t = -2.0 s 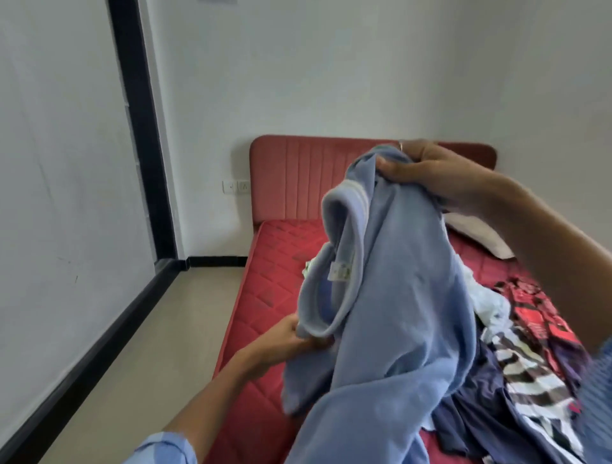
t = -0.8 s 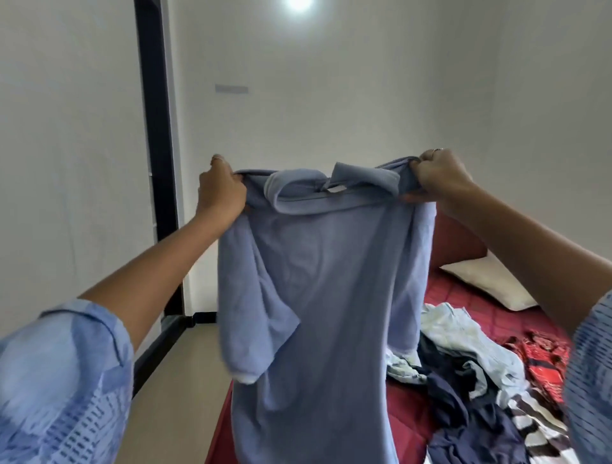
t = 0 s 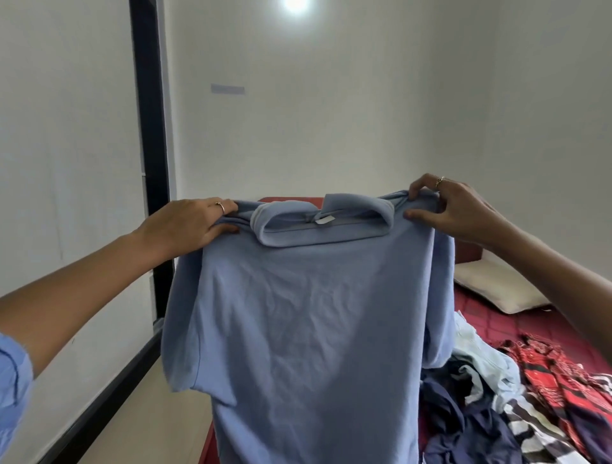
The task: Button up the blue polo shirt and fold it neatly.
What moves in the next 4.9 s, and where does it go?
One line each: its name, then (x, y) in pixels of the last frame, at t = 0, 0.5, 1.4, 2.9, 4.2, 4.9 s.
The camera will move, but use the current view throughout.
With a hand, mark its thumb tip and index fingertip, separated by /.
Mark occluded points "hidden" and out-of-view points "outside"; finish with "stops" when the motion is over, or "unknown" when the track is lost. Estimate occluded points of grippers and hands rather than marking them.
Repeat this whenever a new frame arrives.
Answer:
blue polo shirt: (316, 330) (322, 351) (261, 407) (348, 306) (323, 251) (326, 426)
left hand: (238, 224)/(233, 209) (253, 214)/(246, 218) (235, 215)/(232, 219) (190, 195)/(196, 193) (171, 48)/(161, 60) (260, 326)/(246, 335)
right hand: (410, 213)/(413, 200) (397, 254)/(413, 257) (281, 371)/(291, 348) (467, 169)/(460, 168) (462, 67)/(490, 88) (370, 330)/(387, 337)

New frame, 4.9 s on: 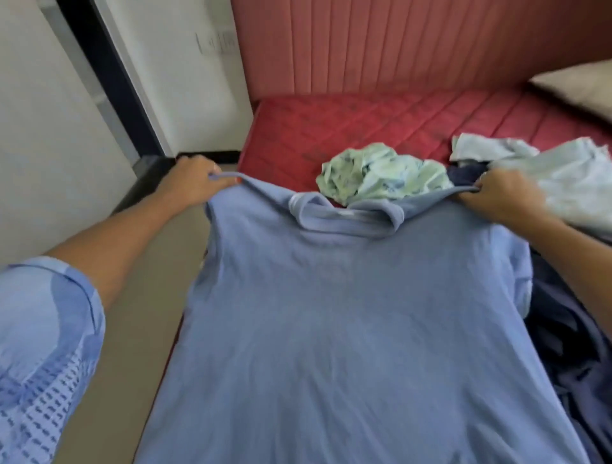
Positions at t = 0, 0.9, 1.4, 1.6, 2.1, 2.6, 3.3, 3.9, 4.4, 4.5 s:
blue polo shirt: (354, 340) (332, 427) (282, 460) (257, 457) (240, 434) (322, 440) (362, 417) outside (403, 460) outside
left hand: (238, 180)/(213, 197) (139, 343)/(136, 347) (160, 454)/outside outside/(133, 463) outside outside outside outside outside outside
right hand: (449, 189)/(477, 200) (315, 294)/(320, 264) (160, 319)/(164, 290) (188, 301)/(189, 272) (216, 272)/(214, 252) (313, 212)/(308, 211) (327, 255)/(352, 244) (447, 320)/(466, 315) outside outside/(550, 456)

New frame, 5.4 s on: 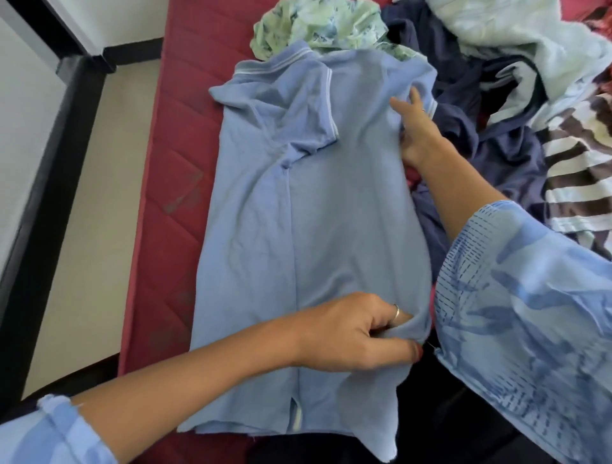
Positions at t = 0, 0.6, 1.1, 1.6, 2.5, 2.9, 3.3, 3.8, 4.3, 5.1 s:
blue polo shirt: (316, 239) (287, 237) (245, 270) (245, 281) (204, 441) (215, 260) (252, 215) (246, 229) (205, 392) (260, 217)
left hand: (418, 347)/(384, 355) (350, 382)/(337, 382) (235, 396)/(245, 400) (226, 387)/(217, 405) outside/(184, 402) (157, 225)/(186, 233) (215, 237)/(207, 251) (221, 286)/(194, 245) (200, 372)/(217, 379) (231, 191)/(229, 191)
right hand: (387, 102)/(394, 87) (394, 102)/(400, 101) (219, 140)/(227, 126) (298, 249)/(298, 221) outside/(343, 404) (334, 218)/(310, 223) (334, 226)/(337, 241) (334, 289)/(340, 257) (364, 372)/(348, 381) (309, 168)/(326, 160)

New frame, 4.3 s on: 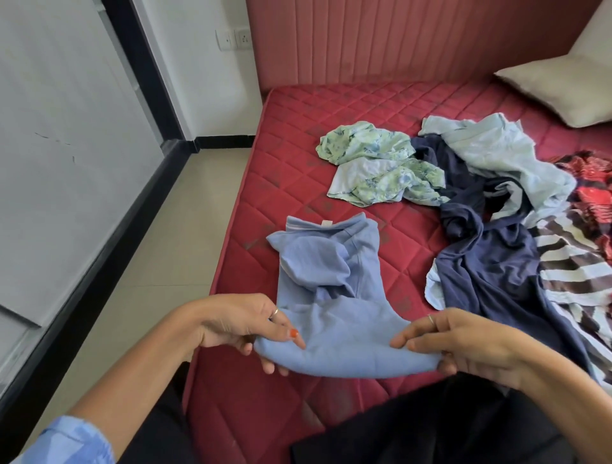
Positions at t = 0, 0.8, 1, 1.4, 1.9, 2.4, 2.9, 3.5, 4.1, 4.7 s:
blue polo shirt: (335, 306) (330, 263) (332, 260) (333, 253) (394, 247) outside hidden hidden outside outside
left hand: (298, 332)/(301, 348) (301, 239)/(298, 239) (302, 239)/(297, 236) (291, 258)/(277, 256) (322, 252)/(322, 260) (492, 287)/(489, 300) outside outside outside outside
right hand: (407, 353)/(395, 357) (362, 228)/(373, 226) (310, 313)/(319, 275) (317, 288)/(323, 272) (439, 225)/(430, 228) outside unknown

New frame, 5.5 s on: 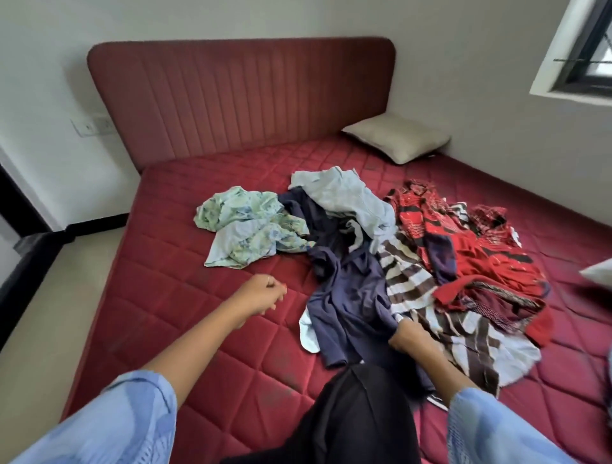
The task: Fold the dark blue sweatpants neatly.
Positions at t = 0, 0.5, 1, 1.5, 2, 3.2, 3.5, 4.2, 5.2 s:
dark blue sweatpants: (352, 297) (279, 291) (168, 321) (182, 345) (202, 362) (239, 344) (229, 320) (134, 254) outside
right hand: (395, 341)/(397, 329) (207, 335)/(232, 344) (167, 333)/(181, 391) (211, 295)/(218, 300) outside (252, 308)/(250, 300) (236, 260)/(251, 257) (194, 217)/(226, 213) unknown

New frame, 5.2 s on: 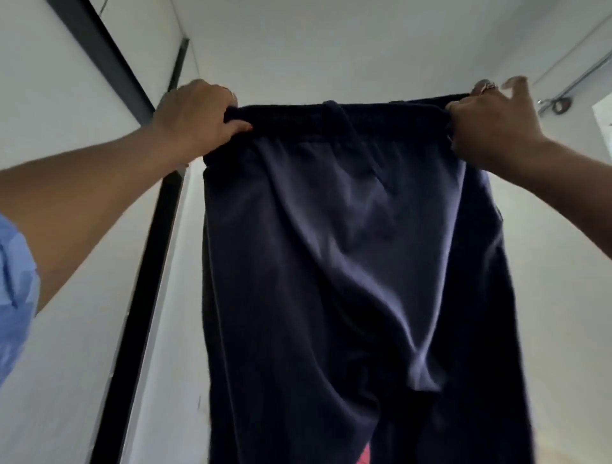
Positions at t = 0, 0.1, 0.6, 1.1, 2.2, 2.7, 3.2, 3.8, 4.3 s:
dark blue sweatpants: (359, 277) (363, 295) (358, 383) (352, 397) (344, 419) (355, 421) (356, 383) (339, 272) (322, 278)
left hand: (253, 118)/(228, 111) (254, 140)/(236, 132) (257, 269)/(230, 271) (247, 296)/(250, 285) (360, 284)/(356, 283) (360, 260)/(365, 277) (345, 240)/(311, 229) (346, 292)/(328, 308) (255, 243)/(277, 251)
right hand: (466, 128)/(464, 121) (460, 147)/(455, 140) (454, 260)/(463, 257) (469, 288)/(472, 281) (350, 273)/(359, 257) (355, 282)/(354, 290) (341, 226)/(354, 225) (329, 125)/(336, 90) (343, 80)/(366, 62)

